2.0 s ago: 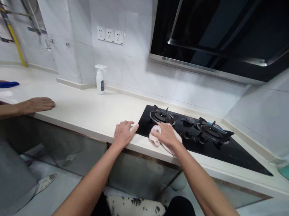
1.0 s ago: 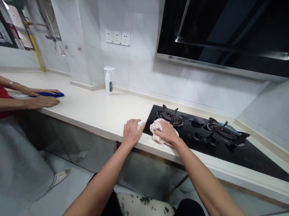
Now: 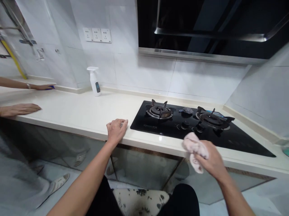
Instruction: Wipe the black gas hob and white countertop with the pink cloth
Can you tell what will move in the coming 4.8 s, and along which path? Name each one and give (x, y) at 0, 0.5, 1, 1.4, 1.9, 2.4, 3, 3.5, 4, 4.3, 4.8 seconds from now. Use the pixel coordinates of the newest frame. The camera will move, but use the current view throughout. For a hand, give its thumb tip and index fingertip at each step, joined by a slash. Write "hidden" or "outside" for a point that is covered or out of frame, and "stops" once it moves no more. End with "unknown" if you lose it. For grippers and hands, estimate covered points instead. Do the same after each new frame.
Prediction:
pink cloth: (196, 151) (252, 156) (161, 143) (130, 133) (136, 139) (121, 130) (129, 116) (118, 127) (145, 143) (145, 142) (83, 128)
left hand: (126, 121)/(126, 123) (128, 121)/(128, 124) (130, 122)/(129, 125) (126, 127)/(128, 123) (147, 141)/(145, 130) (125, 126)/(125, 121) (134, 112)/(135, 110) (120, 130)/(122, 123) (152, 149)/(152, 138) (147, 146)/(147, 137) (87, 124)/(88, 119)
right hand: (195, 153)/(193, 144) (243, 151)/(252, 157) (149, 144)/(156, 138) (122, 146)/(124, 131) (165, 135)/(164, 131) (164, 137)/(164, 131) (164, 136)/(164, 132) stops

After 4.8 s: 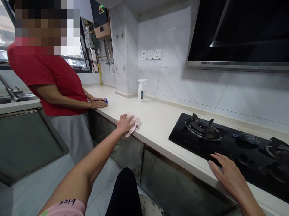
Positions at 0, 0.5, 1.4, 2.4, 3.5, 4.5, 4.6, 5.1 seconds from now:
pink cloth: (130, 124) (140, 133) (154, 118) (124, 118) (160, 129) (132, 118) (123, 118) (123, 122)
left hand: (134, 122)/(134, 118) (143, 131)/(143, 125) (167, 114)/(163, 113) (135, 116)/(130, 112) (168, 131)/(168, 127) (140, 116)/(138, 113) (132, 114)/(130, 112) (125, 121)/(124, 117)

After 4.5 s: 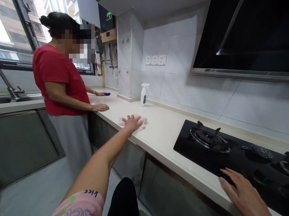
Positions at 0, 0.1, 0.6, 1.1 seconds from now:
pink cloth: (134, 124) (125, 123) (125, 127) (160, 156)
left hand: (143, 121)/(140, 118) (135, 119)/(132, 117) (128, 126)/(126, 122) (161, 158)/(162, 149)

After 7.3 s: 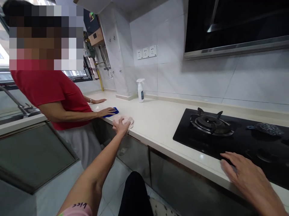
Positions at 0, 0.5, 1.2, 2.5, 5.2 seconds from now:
pink cloth: (124, 122) (139, 131) (158, 142) (179, 162) (157, 143)
left hand: (130, 122)/(124, 120) (142, 133)/(140, 128) (163, 149)/(160, 141) (185, 166)/(174, 152) (144, 117)/(143, 116)
right hand: (223, 162)/(220, 156) (225, 161)/(221, 155) (225, 161)/(222, 156) (224, 161)/(221, 155) (143, 140)/(144, 127)

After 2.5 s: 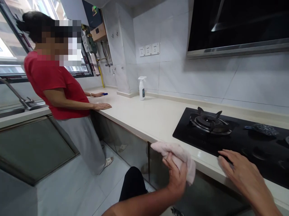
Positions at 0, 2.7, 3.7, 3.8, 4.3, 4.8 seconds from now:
pink cloth: (177, 159) (156, 140) (253, 193) outside (197, 160) (153, 138)
left hand: (182, 163)/(173, 150) (144, 115)/(143, 114) (144, 118)/(145, 119) (144, 119)/(146, 119) (147, 118)/(147, 119) (147, 113)/(148, 117)
right hand: (220, 159)/(218, 154) (143, 137)/(144, 125) (252, 200)/(246, 180) (277, 214)/(273, 188) (177, 160)/(176, 144) (142, 141)/(136, 132)

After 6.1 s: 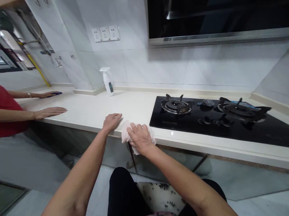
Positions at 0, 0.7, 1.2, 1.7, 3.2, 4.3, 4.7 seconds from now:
pink cloth: (137, 137) (213, 150) (275, 159) (280, 162) (183, 131) (165, 124) (153, 127)
left hand: (122, 115)/(121, 117) (121, 115)/(118, 116) (120, 113)/(115, 115) (123, 115)/(118, 116) (122, 118)/(122, 119) stops
right hand: (131, 141)/(127, 129) (211, 156)/(210, 142) (275, 159)/(281, 146) (272, 144)/(273, 138) (168, 119)/(169, 117) (160, 128)/(158, 118) (140, 133)/(140, 126)

